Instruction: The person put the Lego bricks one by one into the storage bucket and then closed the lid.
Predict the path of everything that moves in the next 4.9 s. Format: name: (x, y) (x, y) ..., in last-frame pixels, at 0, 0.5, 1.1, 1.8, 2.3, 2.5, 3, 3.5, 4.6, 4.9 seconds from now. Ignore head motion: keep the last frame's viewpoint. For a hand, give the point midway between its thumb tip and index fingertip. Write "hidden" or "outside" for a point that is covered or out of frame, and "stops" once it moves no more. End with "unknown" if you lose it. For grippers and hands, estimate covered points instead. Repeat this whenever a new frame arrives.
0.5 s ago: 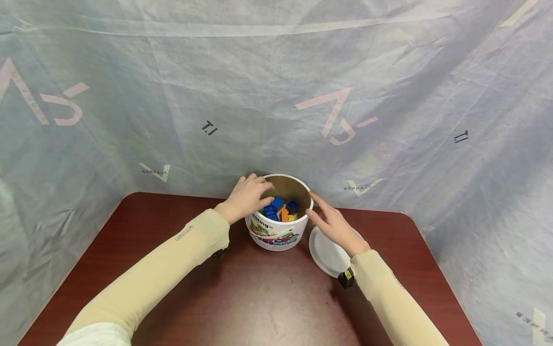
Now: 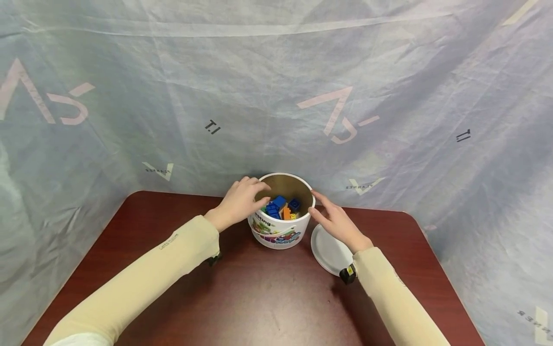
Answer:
round white bucket lid: (334, 251) (334, 251) (334, 251) (334, 251) (341, 247) (342, 247) (342, 247) (343, 250) (349, 243) (352, 239)
left hand: (271, 196) (271, 209) (289, 234) (314, 258) (314, 256) (314, 254) (316, 253) (314, 256) (319, 246) (322, 240)
right hand: (312, 201) (314, 203) (334, 222) (366, 241) (370, 246) (370, 246) (370, 246) (372, 249) (377, 237) (382, 230)

